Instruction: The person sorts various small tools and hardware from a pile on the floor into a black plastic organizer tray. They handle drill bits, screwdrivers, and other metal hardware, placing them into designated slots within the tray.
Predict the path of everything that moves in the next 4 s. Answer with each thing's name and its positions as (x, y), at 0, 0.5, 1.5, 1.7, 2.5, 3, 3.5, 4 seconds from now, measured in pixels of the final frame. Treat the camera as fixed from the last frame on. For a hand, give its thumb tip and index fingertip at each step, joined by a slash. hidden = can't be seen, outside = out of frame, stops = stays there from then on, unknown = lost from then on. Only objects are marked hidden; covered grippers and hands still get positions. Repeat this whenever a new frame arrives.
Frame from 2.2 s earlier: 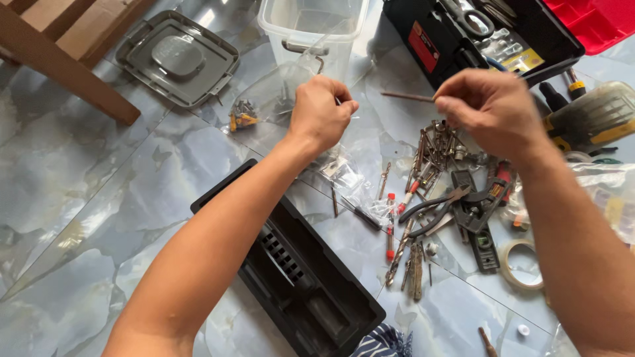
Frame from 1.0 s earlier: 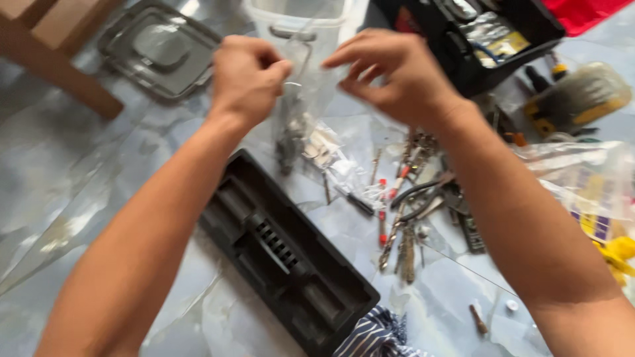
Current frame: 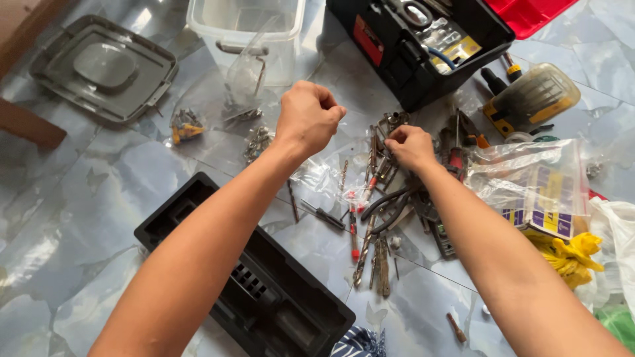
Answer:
clear plastic bag of dark metal hardware: (316, 169) (314, 168) (316, 164) (307, 160) (277, 152) (277, 153) (290, 153) (299, 160)
short dark metal bit: hidden hidden (384, 125) (381, 40) hidden hidden hidden hidden
left hand: (342, 107)/(337, 116) (333, 107)/(328, 117) (338, 108)/(333, 117) (332, 96)/(329, 105) (281, 61)/(282, 74) (291, 72)/(290, 82) (307, 75)/(306, 86) (320, 81)/(321, 93)
right hand: (388, 141)/(392, 138) (378, 148)/(378, 144) (377, 110)/(385, 80) (371, 69)/(388, 24) (377, 169)/(382, 165) (388, 72)/(390, 69) (341, 81)/(336, 68) (387, 124)/(389, 120)

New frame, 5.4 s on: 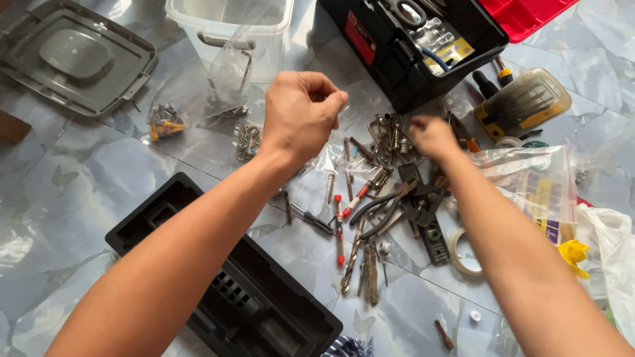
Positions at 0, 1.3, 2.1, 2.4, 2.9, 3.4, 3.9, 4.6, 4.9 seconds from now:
clear plastic bag of dark metal hardware: (322, 159) (339, 145) hidden hidden (304, 170) (303, 164) (298, 157) (295, 155) (252, 170)
slender steel rod: hidden hidden (374, 97) (379, 113) hidden hidden hidden hidden hidden
left hand: (342, 93)/(341, 104) (351, 101)/(349, 114) (355, 100)/(351, 109) (350, 100)/(345, 109) (320, 82)/(320, 90) (320, 83)/(315, 92) (300, 78)/(295, 88) (292, 77)/(284, 88) (264, 86)/(259, 96)
right hand: (409, 128)/(412, 120) (389, 141)/(391, 134) (397, 97)/(393, 82) (408, 109)/(392, 94) (400, 85)/(389, 78) (330, 171)/(330, 149) (364, 163)/(356, 147) (320, 177)/(314, 164) (322, 153)/(315, 152)

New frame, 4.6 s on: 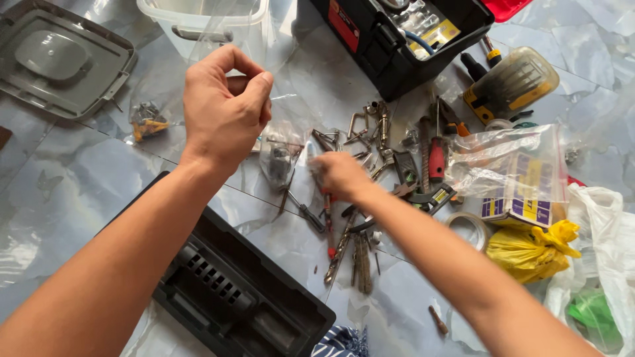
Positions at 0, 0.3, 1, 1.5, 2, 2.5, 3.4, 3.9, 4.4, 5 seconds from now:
clear plastic bag of dark metal hardware: (281, 151) (240, 168) (277, 181) (299, 178) (304, 107) (309, 48) (321, 53) (320, 55) (316, 91) (324, 75)
small metal pin: hidden hidden (352, 80) (328, 113) hidden hidden hidden hidden hidden hidden
left hand: (272, 71)/(265, 82) (244, 82)/(239, 92) (300, 100)/(297, 109) (322, 90)/(315, 99) unknown
right hand: (314, 172)/(307, 160) (314, 148)/(308, 148) (359, 85)/(354, 82) (337, 121)/(329, 113) (395, 165)/(398, 149) (387, 155)/(387, 150) (377, 36)/(370, 33) (334, 72)/(324, 51) (436, 22)/(444, 17) (400, 144)/(401, 135)

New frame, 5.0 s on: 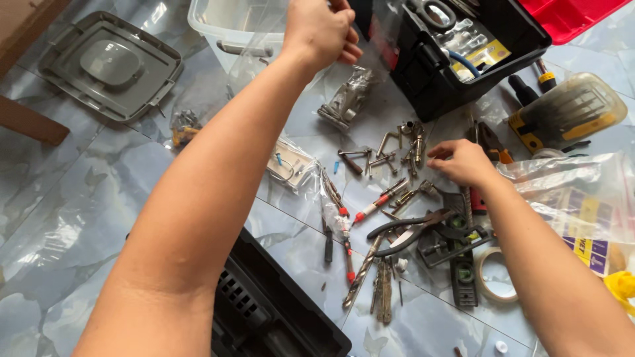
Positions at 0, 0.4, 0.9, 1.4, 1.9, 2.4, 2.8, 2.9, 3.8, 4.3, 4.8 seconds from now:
clear plastic bag of dark metal hardware: (352, 91) (338, 88) stops
clear plastic bag of screws and yellow wall plugs: (186, 127) (186, 127) (186, 127) (174, 132) (217, 170) (207, 150) (215, 146) stops
clear plastic bag of hex keys and bolts: (239, 100) (239, 100) (239, 100) (239, 100) (239, 100) (239, 100) (239, 100) (239, 100) (266, 103) (260, 106) (260, 106)
small bunch of screws: hidden hidden hidden hidden hidden (388, 155) (434, 150) (443, 150) hidden hidden hidden
left hand: (352, 7)/(353, 18) outside/(201, 8) (205, 105)/(185, 79) (167, 100)/(169, 95) (122, 48)/(118, 54) (131, 50)/(133, 55) (275, 7)/outside (275, 3)/outside (258, 39)/(236, 43) (175, 8)/outside (195, 72)/(171, 18)
right hand: (431, 164)/(432, 154) (421, 158)/(423, 153) (404, 172)/(408, 169) (379, 164)/(375, 151) (378, 167)/(379, 157) (391, 162)/(393, 160) (438, 141)/(431, 141) (438, 133)/(438, 141) (402, 146)/(401, 144) (404, 147)/(404, 133) (399, 155)/(399, 142)

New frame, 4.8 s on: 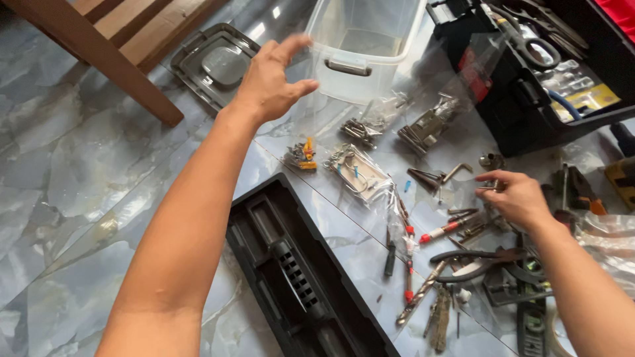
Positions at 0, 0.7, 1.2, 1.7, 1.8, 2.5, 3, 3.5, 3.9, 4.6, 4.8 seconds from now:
clear plastic bag of screws and yellow wall plugs: (302, 153) (301, 151) (312, 158) (326, 167) (326, 167) (339, 177) (333, 179) (332, 176) (329, 181) stops
small bunch of screws: hidden hidden hidden hidden hidden hidden (399, 137) (340, 162) hidden hidden hidden
left hand: (312, 88)/(306, 42) (298, 53)/(290, 55) (297, 76)/(297, 78) (317, 95)/(312, 94) (321, 96)/(314, 100) (361, 137)/(354, 145) (342, 148)/(342, 153) (319, 138)/(319, 145) (325, 143)/(324, 150) (302, 125)/(292, 128) (306, 127)/(295, 131)
right hand: (477, 193)/(478, 180) (463, 207)/(463, 197) (466, 202)/(470, 197) (459, 195)/(461, 192) (468, 196)/(477, 195) (436, 194)/(451, 191) (400, 154)/(399, 156) (346, 166)/(359, 167) (490, 141)/(494, 136) (485, 201)/(490, 200) (481, 203)/(490, 203)

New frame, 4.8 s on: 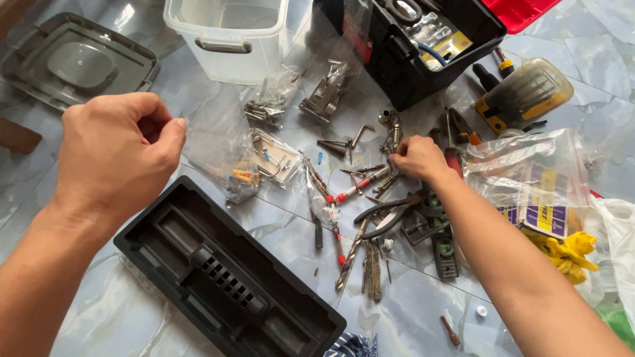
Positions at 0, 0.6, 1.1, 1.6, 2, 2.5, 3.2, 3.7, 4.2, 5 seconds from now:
thin metal screw: hidden hidden hidden hidden hidden hidden (373, 165) (342, 143) (338, 129) hidden
left hand: (179, 120)/(169, 127) (177, 120)/(167, 131) (179, 125)/(170, 134) (184, 137)/(176, 152) (168, 150)/(158, 167) (160, 147)/(151, 163) (85, 98)/(79, 109) (122, 34)/(118, 40) (234, 110)/(233, 107) (277, 135)/(279, 116)
right hand: (391, 157)/(399, 156) (392, 158)/(395, 153) (405, 185)/(403, 179) (402, 188)/(400, 178) (402, 186)/(399, 179) (390, 182)/(386, 176) (381, 165)/(378, 165) (354, 141)/(342, 137) (344, 135)/(340, 121) (254, 57)/(249, 60)

